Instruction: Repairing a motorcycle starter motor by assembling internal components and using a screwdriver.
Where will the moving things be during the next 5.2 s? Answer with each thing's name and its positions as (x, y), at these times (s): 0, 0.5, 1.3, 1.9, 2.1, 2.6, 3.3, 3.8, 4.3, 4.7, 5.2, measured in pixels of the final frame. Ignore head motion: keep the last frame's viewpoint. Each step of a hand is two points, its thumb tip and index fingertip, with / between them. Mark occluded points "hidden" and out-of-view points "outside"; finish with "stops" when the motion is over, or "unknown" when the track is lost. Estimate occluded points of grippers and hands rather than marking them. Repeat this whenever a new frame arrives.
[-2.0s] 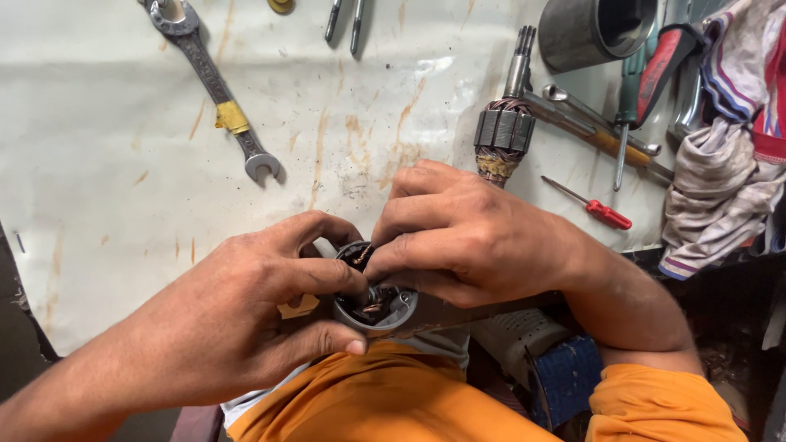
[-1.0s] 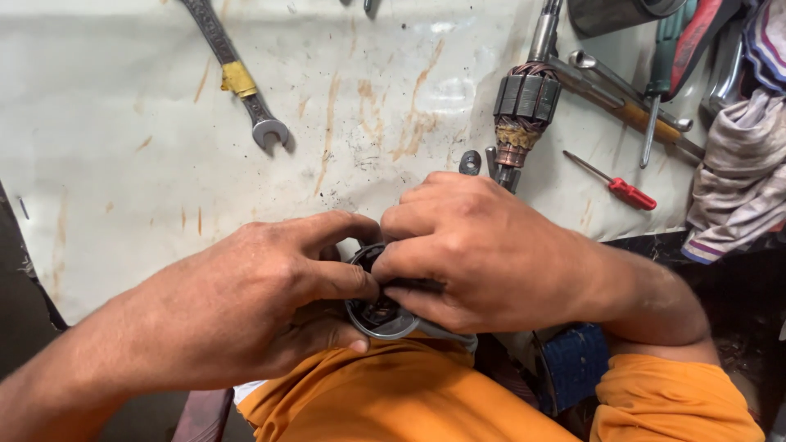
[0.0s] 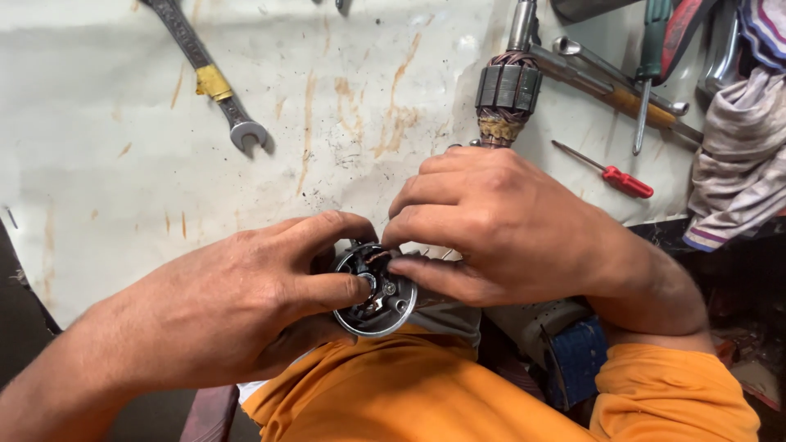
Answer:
round metal motor end cap with brushes: (373, 290) (373, 283) (373, 244) (389, 250) (385, 250) (372, 249) (384, 263) (386, 248) (383, 254) stops
small red-handled screwdriver: (608, 172) (608, 172) (608, 172) (608, 172) (608, 172) (608, 172) (608, 172) (608, 172) (608, 172) (608, 172) (598, 232)
left hand: (343, 341)/(363, 301) (351, 322)/(373, 284) (347, 286)/(370, 250) (336, 295)/(375, 259) (332, 297)/(371, 265) (334, 290)/(360, 254) (381, 320)/(385, 273) (363, 297)/(376, 252) (360, 306)/(375, 259) (368, 308)/(369, 266) (362, 305)/(364, 265)
right hand: (396, 276)/(395, 243) (380, 300)/(374, 263) (459, 208)/(483, 185) (395, 244)/(384, 171) (399, 248)/(376, 176) (384, 251)/(381, 178) (391, 256)/(380, 169) (392, 239)/(395, 148) (399, 244)/(381, 154) (584, 198)/(614, 172) (588, 236)/(603, 227)

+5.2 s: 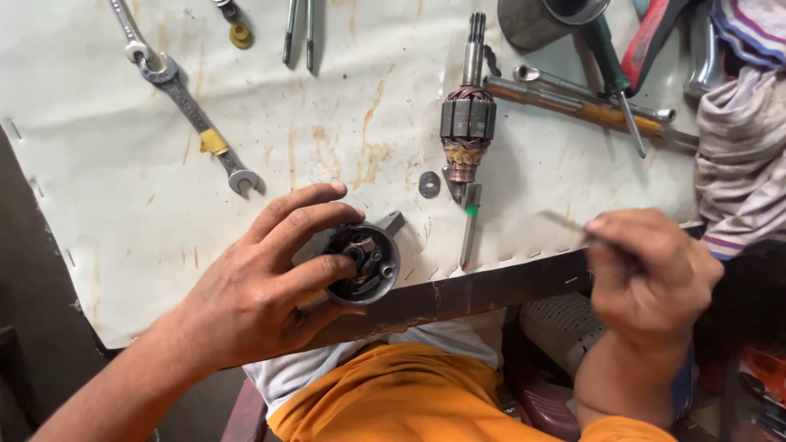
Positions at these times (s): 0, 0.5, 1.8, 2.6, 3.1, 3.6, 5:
small red-handled screwdriver: (596, 231) (462, 271) (417, 319) (384, 358) (382, 360) (368, 355) (379, 371)
left hand: (351, 309)/(345, 271) (347, 311)/(342, 272) (348, 309)/(337, 274) (339, 306)/(357, 270) (347, 331)/(359, 275) (348, 317)/(365, 271) (350, 315)/(361, 284)
right hand: (584, 235)/(598, 224) (476, 277)/(506, 235) (433, 355)/(448, 330) (383, 367)/(398, 350) (422, 329)/(459, 312) (384, 285)/(384, 262) (390, 279)/(384, 275)

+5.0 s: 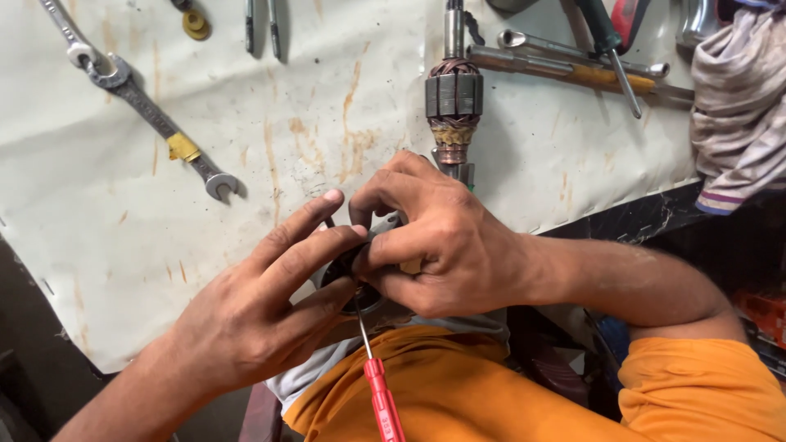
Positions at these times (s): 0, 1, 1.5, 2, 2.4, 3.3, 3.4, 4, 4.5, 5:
round metal motor end cap with brushes: (359, 270) (350, 273) (342, 274) (347, 298) (333, 273) (314, 237) (312, 235) (315, 241) (320, 248) (321, 243)
small red-handled screwdriver: (375, 371) (423, 330) (463, 325) (366, 293) (350, 229) (402, 179) (395, 194) (389, 206) (378, 203) (375, 179)
left hand: (341, 314)/(348, 282) (332, 320)/(330, 279) (339, 318)/(329, 290) (347, 331)/(346, 302) (327, 338)/(318, 284) (287, 287)/(298, 249) (287, 284)/(298, 245) (289, 291)/(307, 244) (297, 291)/(308, 259) (300, 283)/(316, 250)
right hand: (377, 274)/(370, 272) (393, 327)/(386, 310) (434, 321)/(432, 304) (363, 302)/(360, 281) (349, 253)/(348, 233) (454, 152)/(445, 145) (439, 176)/(436, 172) (412, 224)/(411, 194) (402, 209)/(405, 194) (385, 201)/(388, 152)

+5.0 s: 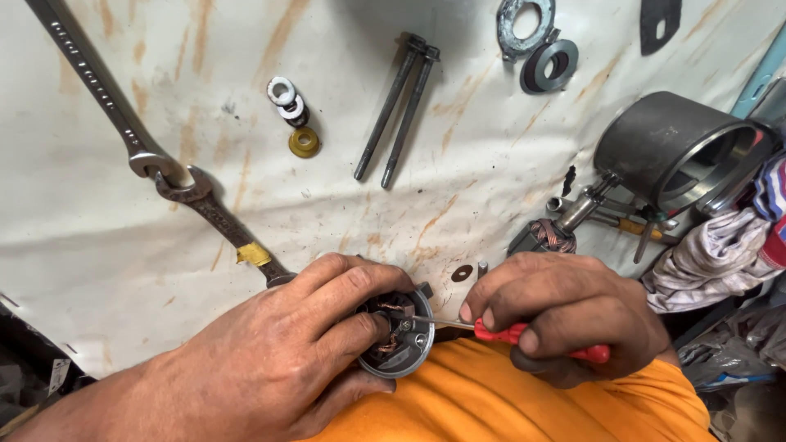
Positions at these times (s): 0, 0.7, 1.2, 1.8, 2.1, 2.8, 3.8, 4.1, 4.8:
round metal motor end cap with brushes: (393, 330) (393, 329) (392, 336) (380, 342) (383, 347) (381, 334) (377, 329) (378, 301) (406, 280)
small red-handled screwdriver: (494, 330) (503, 346) (607, 363) hidden hidden hidden hidden hidden hidden
left hand: (388, 396)/(385, 333) (388, 393)/(389, 328) (382, 398)/(379, 341) (371, 404)/(376, 346) (361, 385)/(375, 342) (351, 365)/(369, 327) (347, 355)/(368, 320) (351, 339)/(371, 312) (373, 317)/(382, 295)
right hand: (497, 352)/(530, 335) (540, 386)/(545, 347) (621, 376)/(638, 344) (435, 357)/(431, 335) (407, 351)/(411, 320) (398, 339)/(405, 312) (399, 330)/(398, 300) (395, 310)/(398, 295) (414, 310)/(415, 306)

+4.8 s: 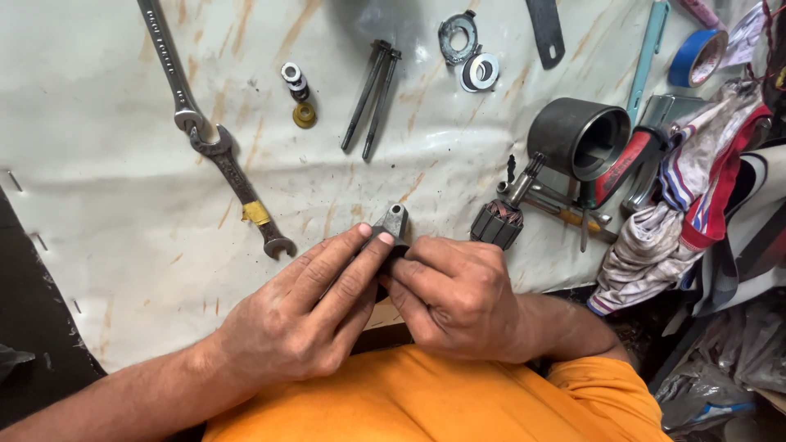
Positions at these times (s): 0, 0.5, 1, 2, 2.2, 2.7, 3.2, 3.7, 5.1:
round metal motor end cap with brushes: (383, 255) (382, 255) (381, 253) (378, 258) (381, 259) (382, 264) (303, 245) (321, 245) (336, 266)
left hand: (355, 290)/(363, 269) (345, 292)/(363, 267) (351, 288)/(358, 272) (356, 284)/(365, 268) (358, 285)/(364, 265) (354, 280)/(361, 262) (320, 269)/(305, 249) (322, 268)/(325, 254) (331, 298)/(330, 277)
right hand: (390, 281)/(391, 274) (399, 272)/(390, 266) (403, 278)/(388, 258) (391, 285)/(391, 278) (388, 290)/(389, 283) (389, 301)/(389, 275) (535, 181)/(549, 162) (468, 269)/(466, 258) (440, 281)/(455, 270)

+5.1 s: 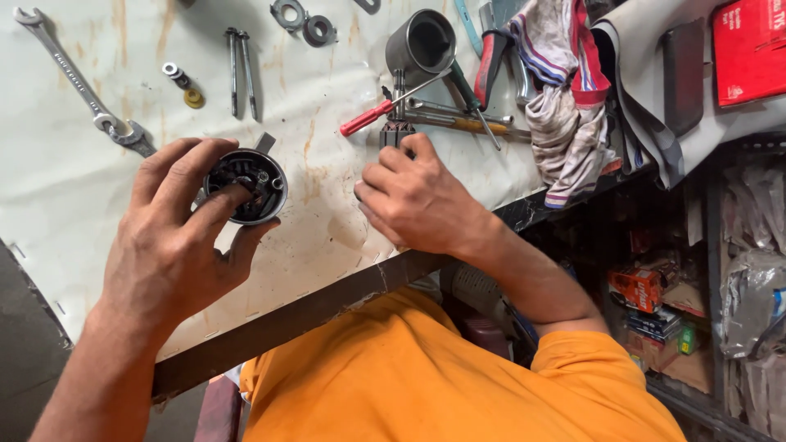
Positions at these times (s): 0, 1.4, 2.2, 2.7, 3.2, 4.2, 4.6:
small flat metal washer: hidden (361, 191) (395, 192) (393, 195) (402, 194) (417, 189) (420, 185)
right hand: (365, 203)/(371, 188) (371, 204)/(368, 192) (412, 203)/(401, 189) (400, 196)/(409, 193) (408, 199)/(413, 190) (423, 194)/(428, 184) (429, 192)/(434, 182)

